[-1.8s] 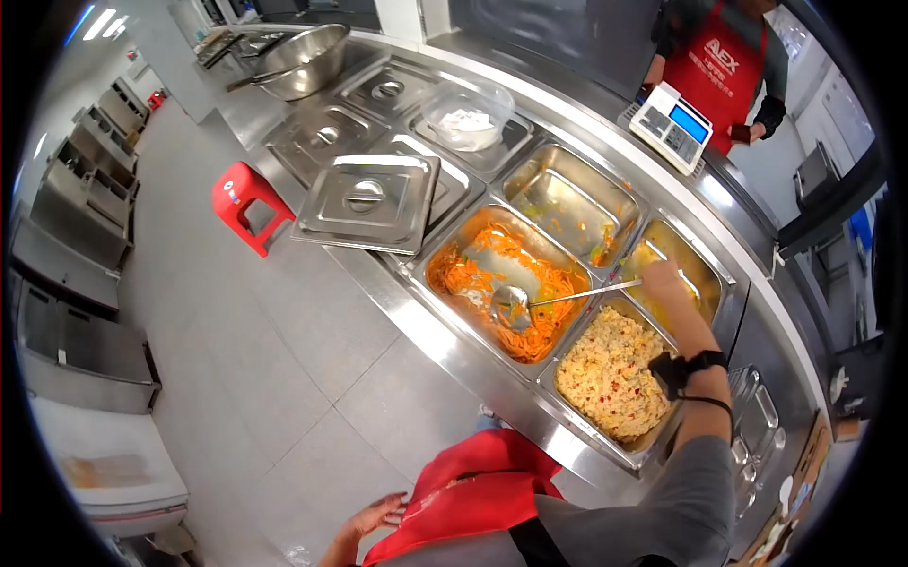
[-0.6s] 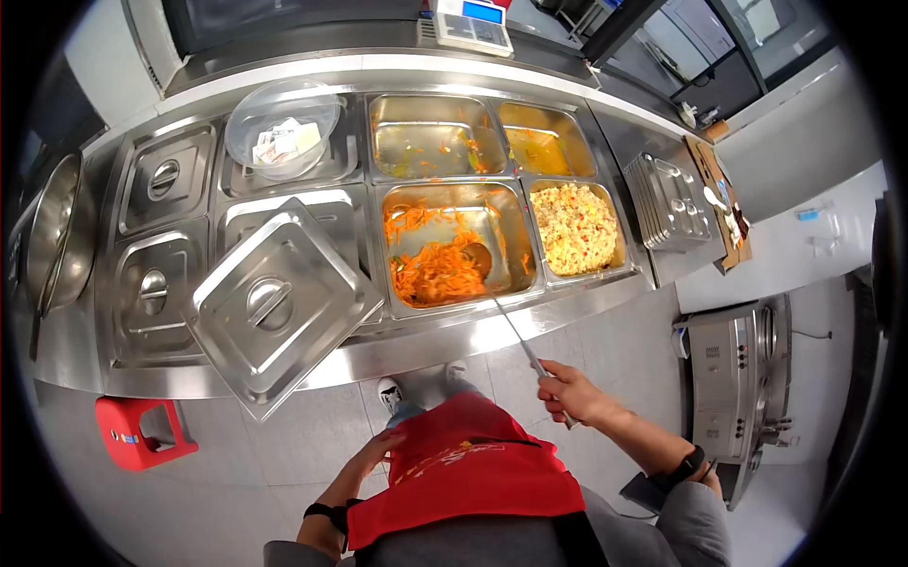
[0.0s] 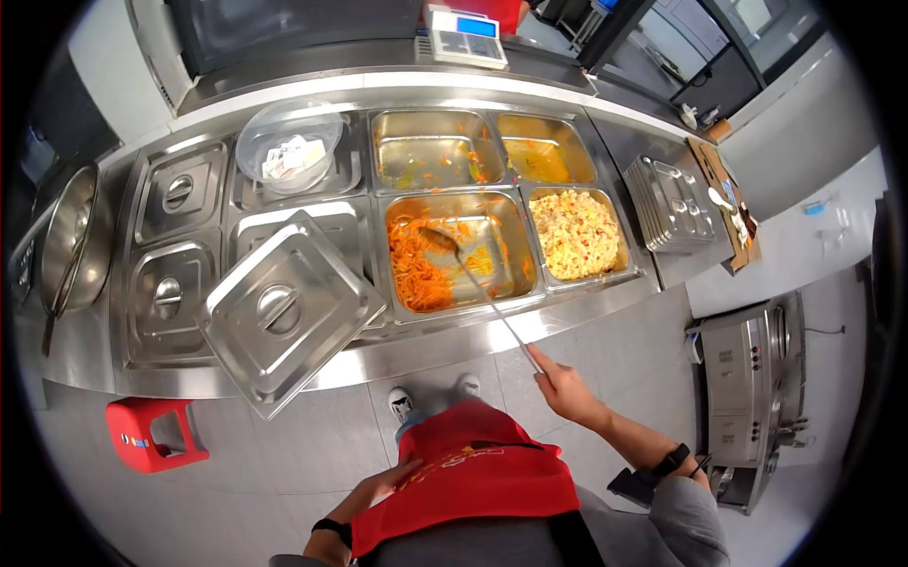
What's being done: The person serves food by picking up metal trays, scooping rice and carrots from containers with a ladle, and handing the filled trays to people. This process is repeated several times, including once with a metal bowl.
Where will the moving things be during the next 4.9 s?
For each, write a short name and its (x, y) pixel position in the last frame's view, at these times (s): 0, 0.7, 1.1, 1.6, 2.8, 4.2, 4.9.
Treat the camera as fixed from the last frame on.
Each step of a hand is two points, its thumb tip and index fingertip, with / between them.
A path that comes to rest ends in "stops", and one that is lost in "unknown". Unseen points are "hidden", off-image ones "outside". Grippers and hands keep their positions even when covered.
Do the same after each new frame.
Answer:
long-handled metal ladle: (485, 295) (647, 248) (668, 249) (668, 249) (640, 242) (680, 252) (659, 272)
steel compartment tray: (681, 203) (681, 203) (692, 205) (706, 217) (540, 329) (603, 306) (608, 266)
left hand: (417, 462)/(419, 464) (579, 337)/(581, 354) (675, 258)/(671, 256) (687, 210)/(679, 210) (524, 413)/(516, 409) (573, 340)/(552, 339) (586, 300)/(573, 297)
right hand: (540, 378)/(533, 347) (670, 291)/(671, 272) (699, 241)/(698, 228) (721, 254)/(723, 246) (668, 288)/(666, 267) (708, 286)/(697, 275) (695, 321)/(693, 307)

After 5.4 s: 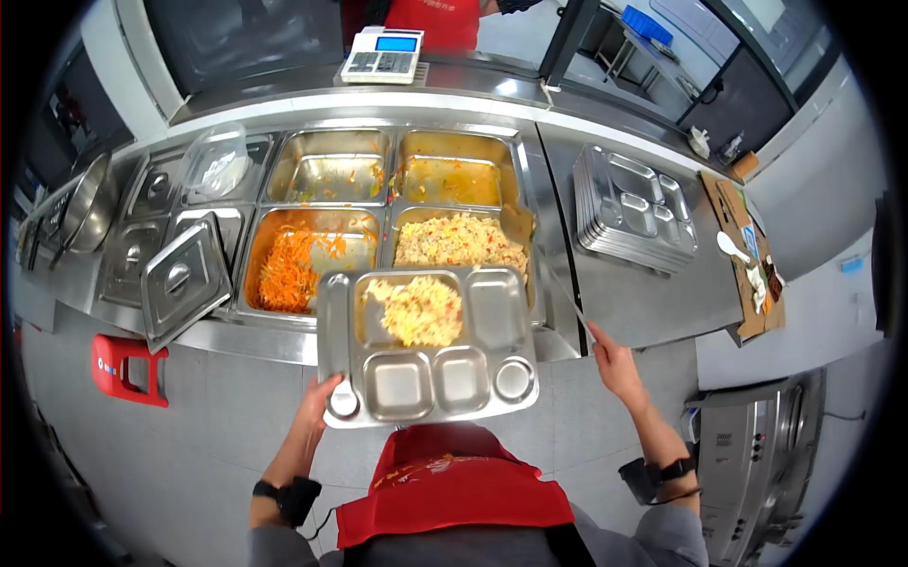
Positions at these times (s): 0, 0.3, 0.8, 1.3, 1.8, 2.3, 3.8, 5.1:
long-handled metal ladle: (555, 281) (542, 317) (553, 302) (521, 317) (546, 295) (550, 325) (518, 305) (395, 272)
steel compartment tray: (427, 344) (410, 366) (447, 345) (464, 301) (445, 315) (388, 369) (462, 297) (340, 374)
left hand: (339, 377)/(337, 367) (319, 403)/(321, 395) (360, 368)/(358, 361) (386, 323)/(389, 320) (359, 348)/(358, 340) (297, 418)/(300, 412) (382, 327)/(382, 319) (287, 438)/(288, 429)
right hand: (598, 345)/(594, 320) (574, 352)/(564, 335) (598, 364)/(586, 342) (575, 393)/(568, 372) (594, 375)/(592, 351) (591, 381)/(583, 362) (577, 396)/(572, 377) (475, 325)/(461, 305)

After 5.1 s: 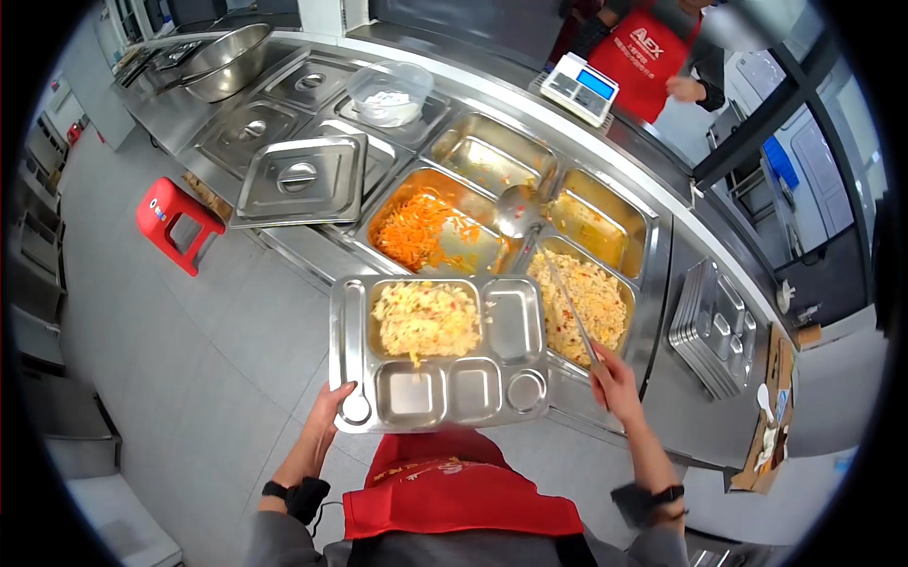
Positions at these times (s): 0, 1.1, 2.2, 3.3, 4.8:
long-handled metal ladle: (560, 291) (485, 261) (666, 334) (690, 354) (639, 395)
steel compartment tray: (438, 350) (381, 339) (503, 258) (684, 139) hidden
steel compartment tray: (725, 326) (725, 326) (725, 326) (729, 329) (448, 370)
left hand: (352, 384)/(353, 374) (303, 382)/(307, 377) (398, 280)/(405, 282) (654, 125)/(647, 124) (359, 404)/(362, 397)
right hand: (596, 366)/(590, 345) (539, 313)/(529, 296) (651, 420)/(656, 397) (740, 357)/(745, 351) (650, 411)/(646, 394)

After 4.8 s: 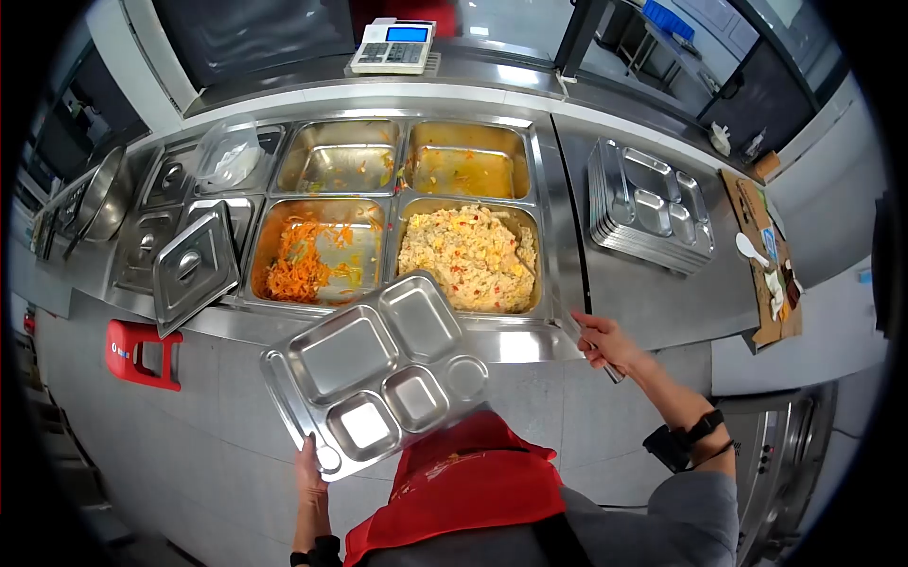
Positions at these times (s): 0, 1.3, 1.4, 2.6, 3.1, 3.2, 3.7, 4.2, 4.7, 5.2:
long-handled metal ladle: (560, 323) (548, 352) (549, 352) (552, 295) (568, 306) (553, 312) (560, 295) (571, 298) (549, 278) (333, 297)
steel compartment tray: (376, 373) (491, 344) (491, 346) (479, 344) (487, 313) (490, 307) (489, 307) (485, 317) (418, 349) (321, 415)
left hand: (306, 438)/(311, 430) (411, 368)/(415, 368) (409, 370)/(413, 369) (401, 379)/(402, 373) (409, 352)/(409, 345) (414, 345)/(415, 339) (414, 349)/(415, 343) (408, 361)/(409, 352) (345, 412)/(346, 405) (287, 488)/(291, 482)
right hand: (585, 334)/(574, 316) (596, 424)/(590, 401) (599, 427)/(592, 404) (591, 327)/(575, 312) (616, 376)/(606, 352) (601, 388)/(595, 364) (612, 374)/(606, 350) (618, 378)/(612, 352) (597, 336)/(582, 312) (371, 309)/(364, 295)

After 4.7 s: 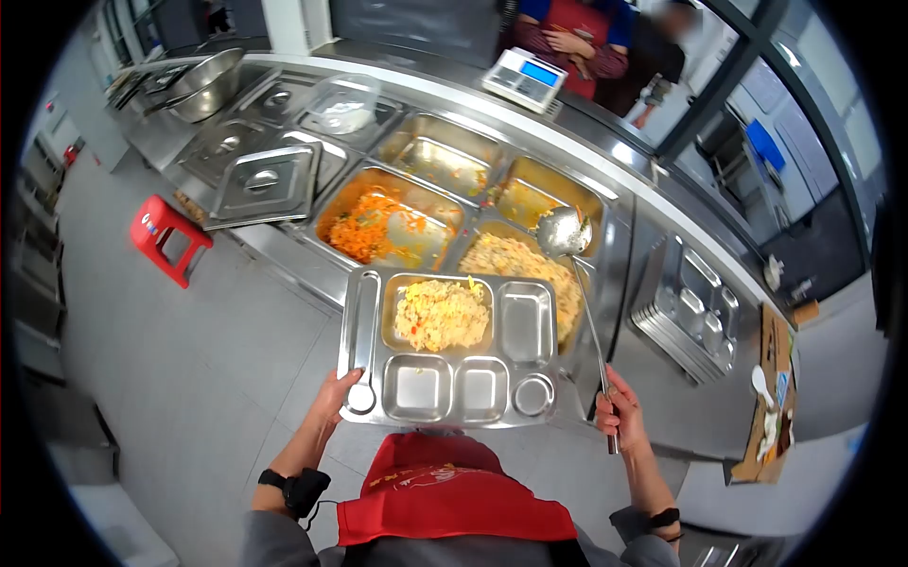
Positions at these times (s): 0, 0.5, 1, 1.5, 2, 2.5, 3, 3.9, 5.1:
long-handled metal ladle: (592, 326) (404, 268) (437, 257) (433, 325) (551, 316) (575, 343) (619, 340) (636, 312) (579, 353)
steel compartment tray: (448, 346) (326, 365) (331, 341) (338, 330) (360, 332) (447, 367) (508, 376) (545, 267) (623, 86)
left hand: (359, 369)/(360, 365) (259, 415)/(264, 412) (262, 387)/(267, 385) (275, 378)/(281, 377) (283, 387)/(288, 378) (353, 399)/(354, 391) (423, 394)/(418, 387) (462, 262)/(452, 262) (585, 101)/(584, 112)
right hand: (612, 392)/(607, 368) (426, 291)/(423, 277) (455, 289)/(449, 272) (470, 391)/(459, 366) (575, 398)/(575, 368) (603, 380)/(595, 364) (650, 385)/(641, 366) (641, 386)/(643, 360) (690, 334)/(691, 327)

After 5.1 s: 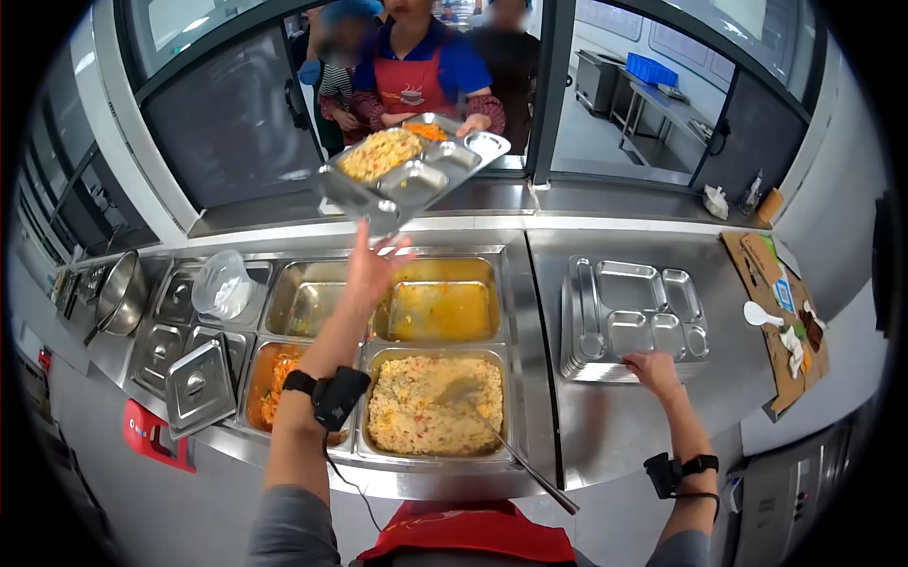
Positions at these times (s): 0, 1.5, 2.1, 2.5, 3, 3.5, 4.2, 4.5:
long-handled metal ladle: (508, 448) (484, 502) (512, 486) (501, 479) (506, 436) (493, 451) (508, 467) (488, 471)
steel compartment tray: (638, 312) (376, 517) (437, 500) (461, 448) (443, 458) (419, 503) (449, 463) (454, 447)
left hand: (368, 222)/(385, 222) (302, 544)/(304, 539) (351, 518)/(357, 511) (377, 472)/(381, 469) (362, 487)/(366, 477) (338, 522)/(343, 516) (365, 485)/(369, 479) (375, 473)/(378, 464)
right hand: (629, 368)/(629, 360) (507, 540)/(504, 522) (531, 520)/(525, 500) (536, 547)/(531, 522) (563, 509)/(551, 489) (521, 479)/(513, 465) (552, 529)/(544, 507) (538, 541)/(527, 524)

